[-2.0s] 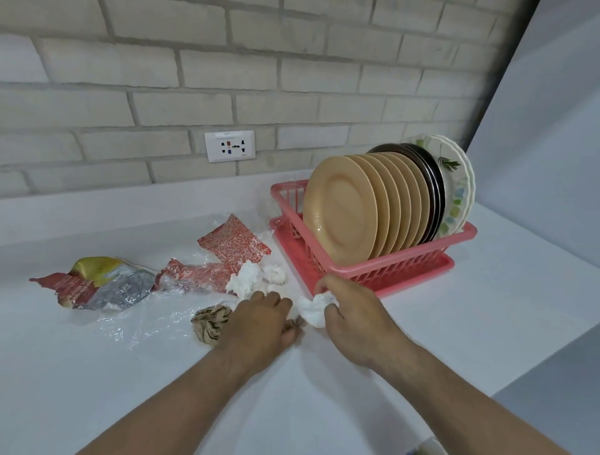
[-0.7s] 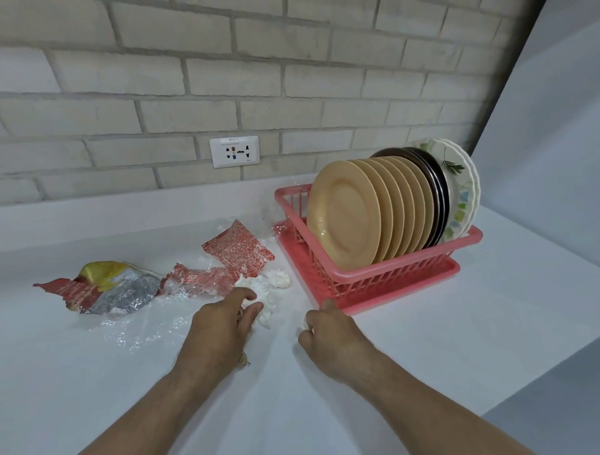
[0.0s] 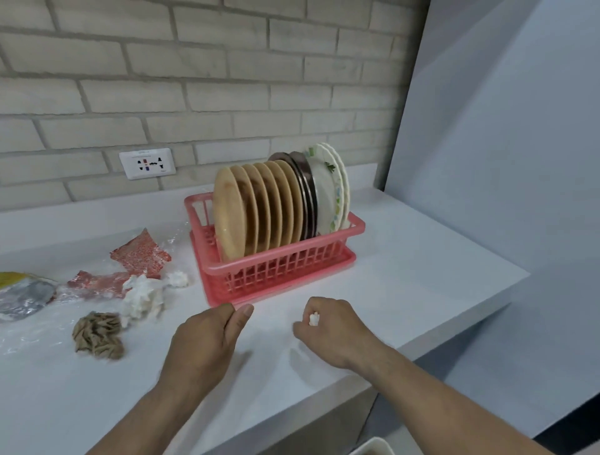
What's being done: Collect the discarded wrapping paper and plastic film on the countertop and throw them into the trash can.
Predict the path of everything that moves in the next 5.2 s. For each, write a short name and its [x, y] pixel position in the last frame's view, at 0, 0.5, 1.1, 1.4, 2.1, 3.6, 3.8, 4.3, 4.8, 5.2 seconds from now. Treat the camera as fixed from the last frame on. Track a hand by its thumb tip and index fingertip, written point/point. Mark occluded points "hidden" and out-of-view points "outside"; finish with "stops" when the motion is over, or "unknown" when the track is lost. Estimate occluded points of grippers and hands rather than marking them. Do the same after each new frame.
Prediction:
crumpled white tissue: [314, 319] [371, 353] [437, 393] [458, 439] outside hidden hidden hidden hidden hidden
small brown paper wad: hidden hidden [376, 389] [421, 444] outside hidden hidden hidden hidden hidden
left hand: [246, 309]/[224, 340] [333, 306]/[313, 342] [374, 405]/[379, 376] [426, 447]/[423, 431] outside [414, 341]/[397, 326] [394, 317]/[382, 302] [343, 315]/[334, 304] [207, 316]/[209, 304] [86, 299]/[95, 294]
right hand: [295, 322]/[304, 330] [381, 311]/[407, 338] [439, 395]/[419, 388] [461, 449]/[443, 419] outside [444, 332]/[429, 308] [439, 309]/[426, 286] [382, 299]/[374, 289] [245, 328]/[241, 319] [132, 297]/[145, 272]

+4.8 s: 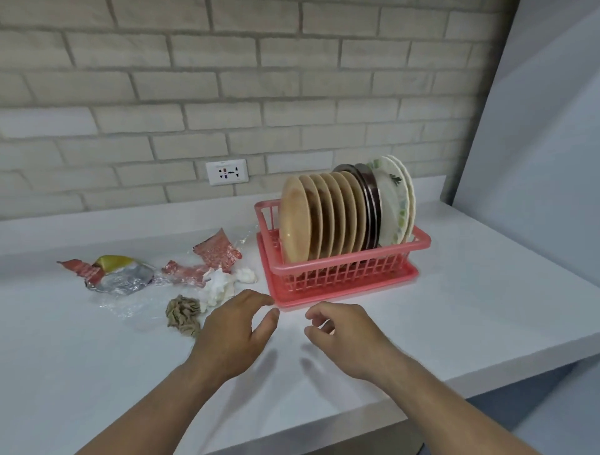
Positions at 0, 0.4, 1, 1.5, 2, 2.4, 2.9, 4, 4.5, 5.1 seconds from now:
large crumpled white tissue: [217, 287] [217, 287] [214, 287] [230, 274] [242, 284] [240, 292] [237, 303] [420, 370] [457, 447] outside
left hand: [275, 310]/[276, 300] [179, 283]/[185, 280] [190, 279]/[195, 275] [212, 267]/[216, 265] [222, 264]/[228, 256] [202, 251]/[197, 265] [213, 262]/[206, 276] [362, 342]/[367, 362] [423, 433]/[428, 433] outside
right hand: [307, 326]/[304, 317] [212, 286]/[222, 266] [210, 296]/[222, 271] [229, 275]/[233, 276] [248, 292]/[243, 282] [252, 288]/[252, 273] [235, 306]/[243, 300] [401, 361]/[417, 382] [431, 433]/outside outside

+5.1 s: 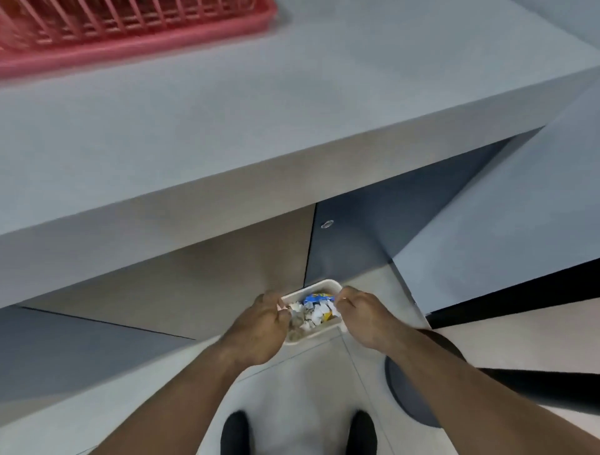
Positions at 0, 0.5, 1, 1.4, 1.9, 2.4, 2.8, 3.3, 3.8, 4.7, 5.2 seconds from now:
large crumpled white tissue: [322, 313] [346, 326] [322, 306] [316, 315] hidden hidden hidden hidden hidden hidden hidden
left hand: [281, 306]/[283, 308] [306, 320]/[308, 310] [302, 309]/[301, 302] [303, 307]/[300, 300] [297, 276]/[294, 272] [74, 55]/[112, 63] outside outside outside outside outside
right hand: [344, 297]/[337, 306] [334, 331]/[336, 322] [317, 312]/[318, 300] [315, 308]/[318, 291] [323, 280]/[320, 259] [219, 106]/[216, 72] [6, 3]/outside outside outside outside outside

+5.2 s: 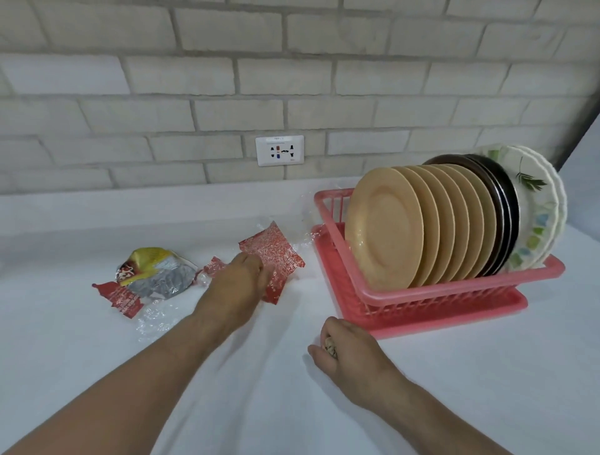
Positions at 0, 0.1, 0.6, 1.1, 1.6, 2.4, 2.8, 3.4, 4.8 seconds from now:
crumpled brown paper: [330, 348] [318, 342] [272, 313] [277, 319] [300, 327] [444, 415] outside outside outside
yellow and silver snack wrapper: [157, 273] [157, 273] [157, 273] [176, 283] [162, 225] [340, 368] [391, 390] outside outside
left hand: [269, 263]/[262, 275] [249, 259]/[242, 268] [162, 227]/[151, 236] [180, 279]/[143, 279] [126, 227]/[136, 205] [340, 362]/[358, 368] [386, 397]/[411, 399] outside outside
right hand: [311, 343]/[328, 350] [302, 338]/[314, 344] [246, 306]/[260, 320] [251, 306]/[267, 331] [274, 322]/[289, 341] [446, 429]/[431, 417] outside outside outside

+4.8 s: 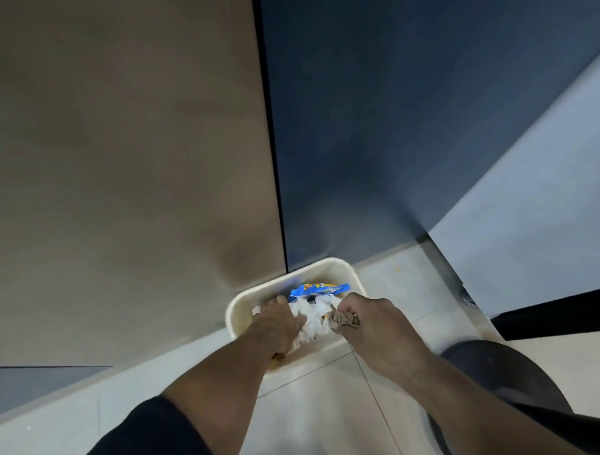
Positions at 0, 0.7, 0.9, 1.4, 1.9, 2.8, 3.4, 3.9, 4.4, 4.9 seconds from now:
crumpled brown paper: [344, 319] [321, 310] stops
yellow and silver snack wrapper: [278, 355] [270, 326] stops
left hand: [304, 317]/[283, 302] [284, 312]/[274, 286] [256, 296]/[249, 261] unknown
right hand: [334, 321]/[344, 318] [328, 308]/[327, 306] [304, 285]/[303, 251] unknown

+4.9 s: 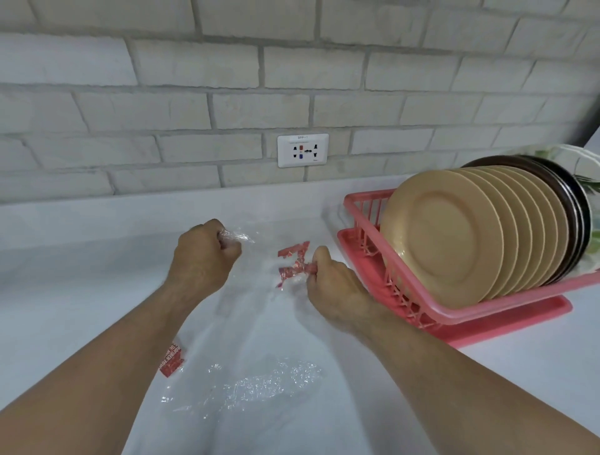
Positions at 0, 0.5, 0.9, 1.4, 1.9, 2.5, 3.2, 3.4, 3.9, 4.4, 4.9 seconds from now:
square red and clear plastic wrapper: [231, 237] [223, 258] [236, 326] hidden hidden hidden hidden hidden hidden hidden hidden
long red and clear plastic wrapper: [295, 265] [313, 298] [346, 312] [376, 357] [417, 379] [520, 379] outside outside outside outside outside
clear plastic film with red label: [251, 387] [251, 387] [251, 387] [260, 386] [331, 403] [470, 397] outside outside outside outside outside
left hand: [232, 244]/[224, 248] [239, 259]/[230, 267] [241, 326]/[250, 299] [281, 390]/[231, 374] [354, 396]/[330, 409] [472, 394]/[489, 363] outside outside outside outside outside
right hand: [314, 271]/[315, 267] [312, 293]/[332, 312] [364, 336]/[334, 301] [370, 380]/[393, 384] [468, 395]/[456, 414] [554, 397]/[552, 404] outside outside outside outside outside

